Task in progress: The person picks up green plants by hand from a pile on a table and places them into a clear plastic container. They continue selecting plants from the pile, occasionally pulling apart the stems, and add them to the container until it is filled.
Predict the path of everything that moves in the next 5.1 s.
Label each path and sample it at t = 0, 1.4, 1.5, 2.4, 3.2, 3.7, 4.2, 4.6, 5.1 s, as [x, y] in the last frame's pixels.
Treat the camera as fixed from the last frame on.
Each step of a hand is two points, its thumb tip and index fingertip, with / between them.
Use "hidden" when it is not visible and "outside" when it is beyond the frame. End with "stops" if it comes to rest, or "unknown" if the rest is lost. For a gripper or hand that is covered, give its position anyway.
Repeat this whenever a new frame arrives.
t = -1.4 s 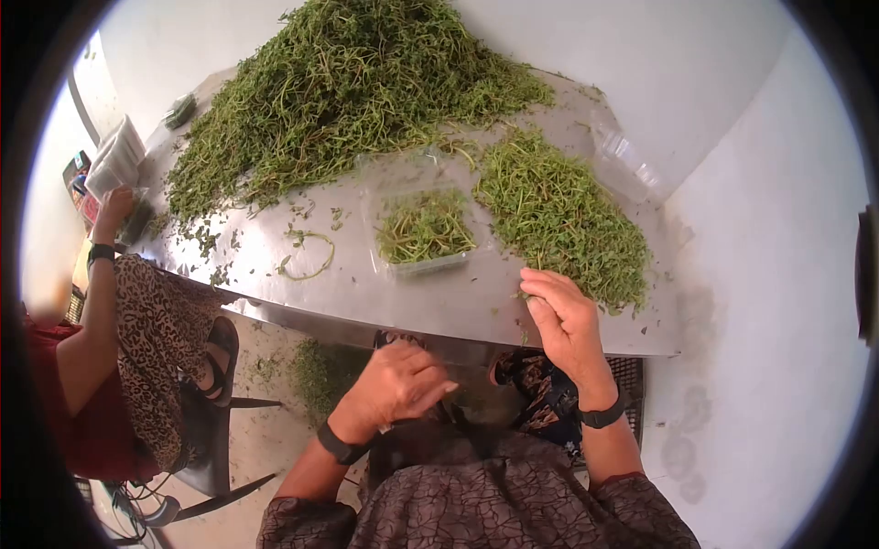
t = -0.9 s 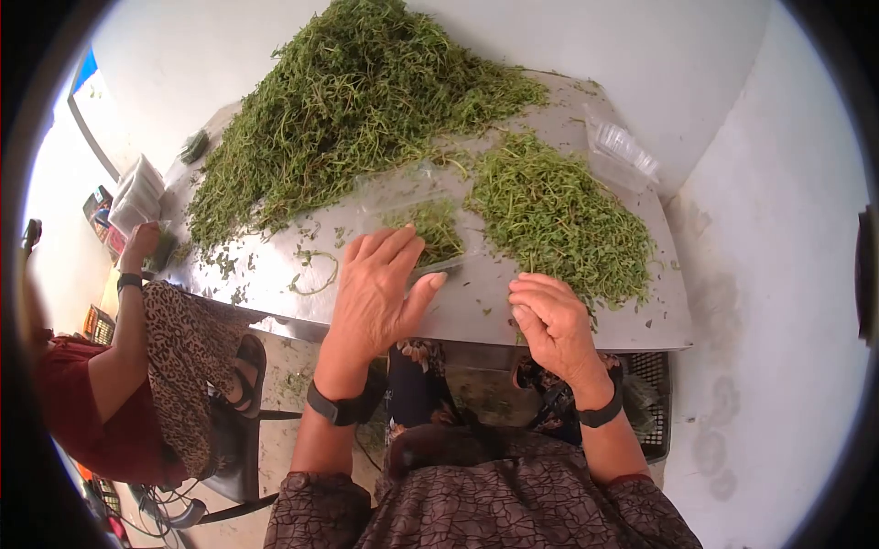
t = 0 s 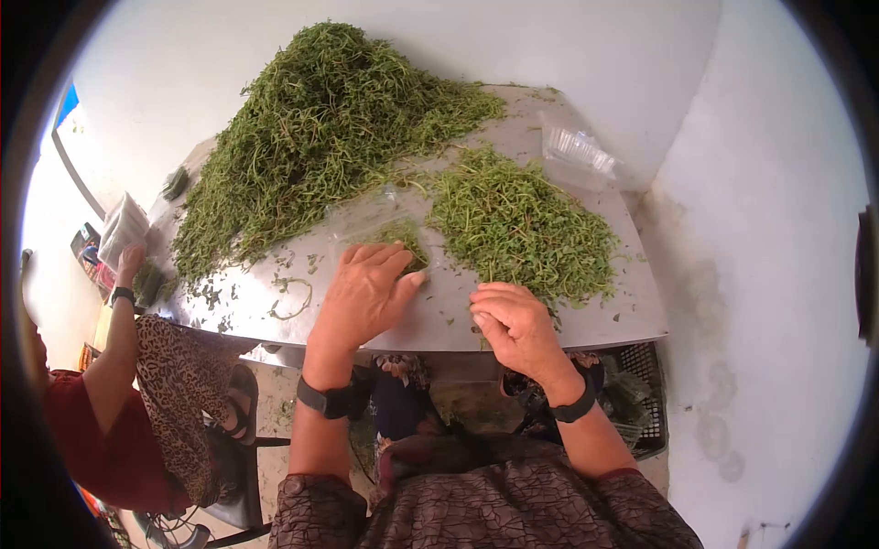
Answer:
clear plastic clamshell container: [383, 233] [400, 250] [400, 251] [397, 250] [395, 250] [383, 254] [382, 252] [388, 248] [394, 252]
left hand: [419, 279]/[408, 259] [381, 309]/[382, 280] [380, 310]/[382, 282] [384, 313]/[379, 285] [381, 311]/[370, 277] [378, 308]/[360, 275] [376, 310]/[362, 272] [378, 310]/[372, 280] [377, 311]/[372, 285]
right hand: [478, 317]/[476, 310] [542, 236]/[539, 225] [543, 217]/[543, 207] [540, 202]/[546, 206] [509, 206]/[507, 206] [394, 245]/[393, 241] [404, 260]/[398, 247] [407, 276]/[401, 268] [525, 193]/[534, 192]

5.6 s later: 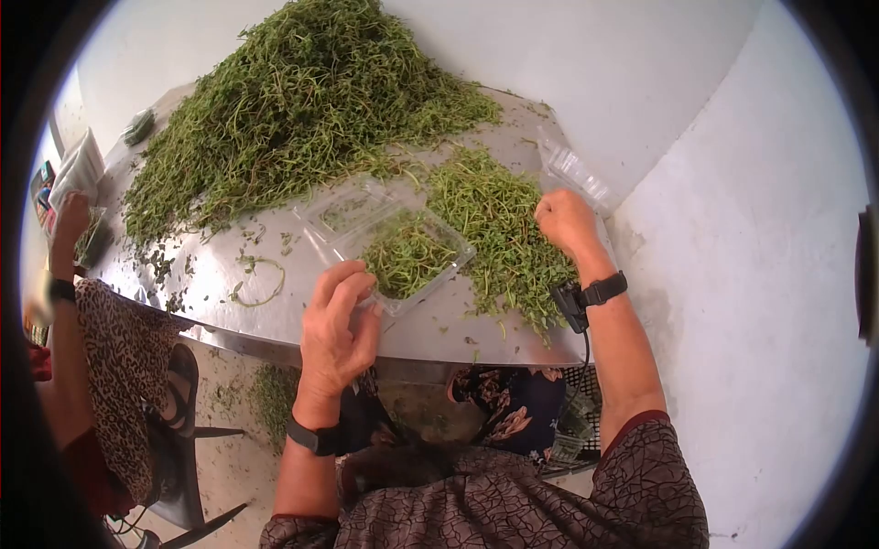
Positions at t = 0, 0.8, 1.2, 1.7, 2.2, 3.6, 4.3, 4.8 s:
right hand: [540, 209]/[540, 216] [532, 205]/[533, 211] [550, 192]/[545, 197] [563, 181]/[558, 182] [469, 194]/[462, 197] [414, 263]/[399, 256] [536, 245]/[532, 231] [552, 245]/[544, 240]

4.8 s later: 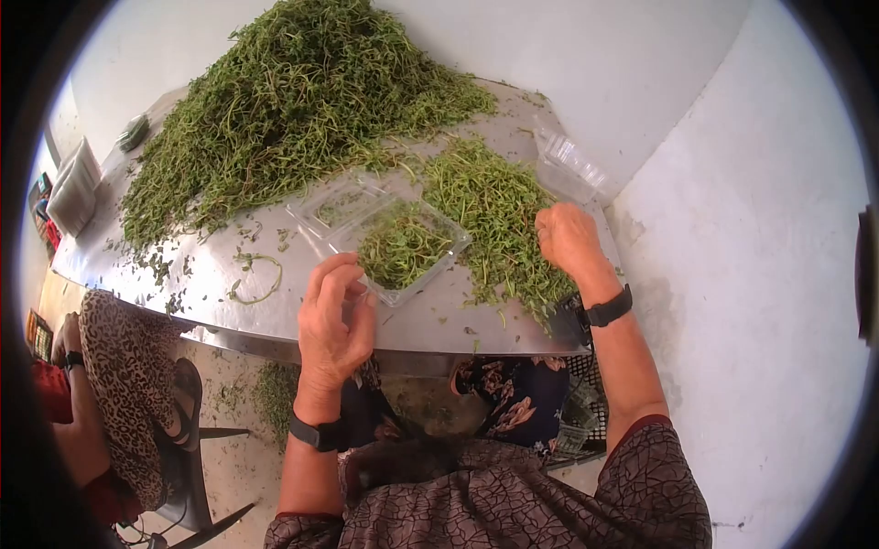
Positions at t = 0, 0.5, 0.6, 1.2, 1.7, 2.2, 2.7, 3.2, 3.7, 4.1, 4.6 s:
green sprig with curved stem: hidden hidden hidden hidden hidden hidden [450, 206] [421, 227] hidden hidden hidden
right hand: [550, 234]/[542, 228] [545, 211]/[543, 213] [528, 207]/[527, 208] [457, 206]/[453, 204] [521, 242]/[524, 237] [550, 219]/[551, 222] [472, 188]/[464, 189] [448, 232]/[440, 225] [422, 269]/[417, 264] [527, 236]/[526, 229] [531, 241]/[538, 241]

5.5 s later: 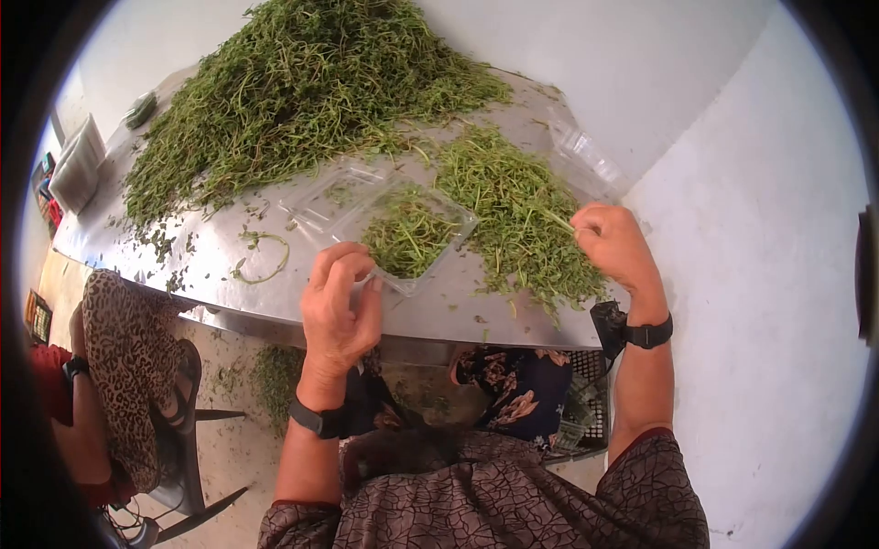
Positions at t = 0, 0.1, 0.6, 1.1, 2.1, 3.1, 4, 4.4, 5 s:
green sprig with long straight stem: [552, 217] [562, 208] [510, 198] [427, 212] [423, 212] hidden hidden hidden hidden
small green sprig: hidden hidden hidden hidden hidden hidden [472, 214] [439, 212] [434, 231]
right hand: [585, 232]/[587, 236] [593, 228]/[592, 232] [545, 219]/[541, 222] [461, 223]/[466, 222] [443, 225]/[448, 219] [550, 214]/[547, 215] [506, 202]/[498, 204] [467, 211]/[460, 209] [459, 237]/[449, 235]

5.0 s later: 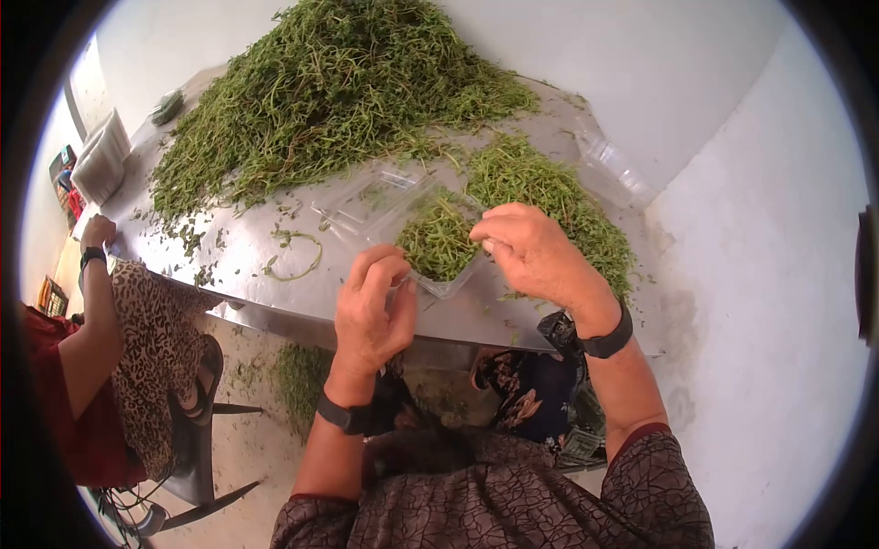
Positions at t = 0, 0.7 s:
right hand: [491, 242]/[481, 240] [559, 230]/[556, 219]

